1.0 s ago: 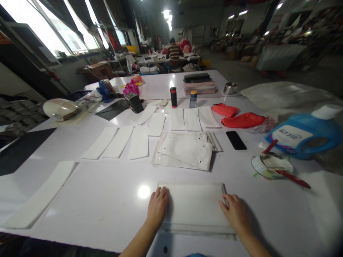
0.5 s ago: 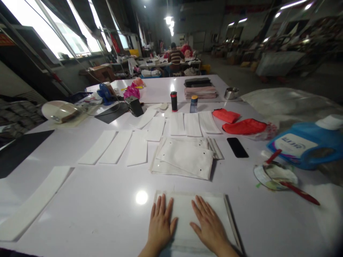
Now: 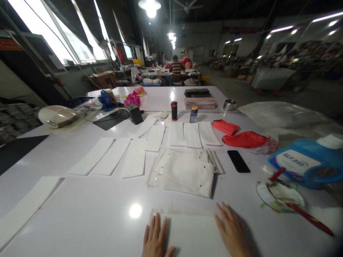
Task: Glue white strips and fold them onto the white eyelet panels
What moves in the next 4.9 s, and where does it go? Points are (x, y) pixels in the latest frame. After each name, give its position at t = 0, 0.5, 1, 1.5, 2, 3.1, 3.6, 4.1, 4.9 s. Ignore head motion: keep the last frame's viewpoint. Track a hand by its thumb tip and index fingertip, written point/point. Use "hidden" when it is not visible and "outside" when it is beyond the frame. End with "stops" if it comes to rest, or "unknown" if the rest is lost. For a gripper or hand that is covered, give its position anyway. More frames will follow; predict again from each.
white eyelet panel: (185, 171) (184, 171) (183, 188) (177, 203) (177, 202) (188, 230) (191, 243) outside (185, 245)
left hand: (170, 242)/(166, 218) (176, 224)/(175, 218) (175, 190)/(176, 187) (181, 217)/(183, 221) (180, 218)/(183, 221) (147, 213)/(146, 212) outside outside (219, 240)/(220, 245)
right hand: (217, 216)/(216, 204) (207, 181)/(209, 185) (224, 201)/(219, 199) (230, 224)/(231, 212) (273, 241)/(265, 222) outside (246, 253)/outside outside outside/(239, 243)

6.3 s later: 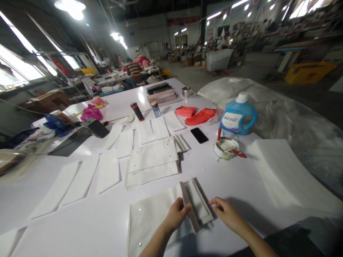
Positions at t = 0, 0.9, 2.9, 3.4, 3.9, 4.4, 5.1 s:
white foam strip: (109, 171) (109, 171) (136, 216) (164, 218) (172, 218) (172, 214) (170, 215)
left hand: (191, 204)/(188, 206) (142, 214)/(140, 205) outside (108, 246)/(115, 245) (121, 238)/(120, 233) (125, 231)/(127, 228) (125, 232)/(127, 229)
right hand: (215, 207)/(210, 207) (210, 184)/(215, 190) (167, 181)/(169, 178) (191, 198)/(191, 194) (197, 203)/(200, 197) (192, 200)/(194, 197) (193, 201)/(194, 198)

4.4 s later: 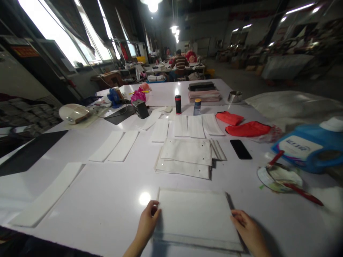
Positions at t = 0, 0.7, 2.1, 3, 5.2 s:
white eyelet panel: (185, 151) (185, 151) (185, 151) (186, 150) (185, 190)
left hand: (160, 209)/(159, 205) (159, 209)/(158, 206) (182, 215)/(181, 195) (186, 178)/(187, 181) (106, 159)/(105, 157)
right hand: (232, 217)/(232, 214) (231, 217)/(229, 215) (204, 210)/(207, 194) (204, 155)/(206, 158) unknown

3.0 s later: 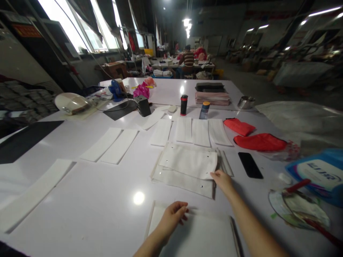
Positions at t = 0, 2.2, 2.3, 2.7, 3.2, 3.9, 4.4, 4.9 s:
white eyelet panel: (189, 161) (186, 223) (186, 223) (186, 223) hidden hidden hidden hidden
white foam strip: (120, 146) (117, 156) (117, 158) (189, 244) (194, 249) (194, 244) (193, 244) (196, 247)
left hand: (188, 207)/(188, 206) (91, 170)/(91, 167) (88, 176)/(89, 171) (110, 253)/(115, 247) (150, 234)/(151, 222) (155, 227)/(151, 218) (153, 229)/(150, 219) (158, 235)/(163, 218)

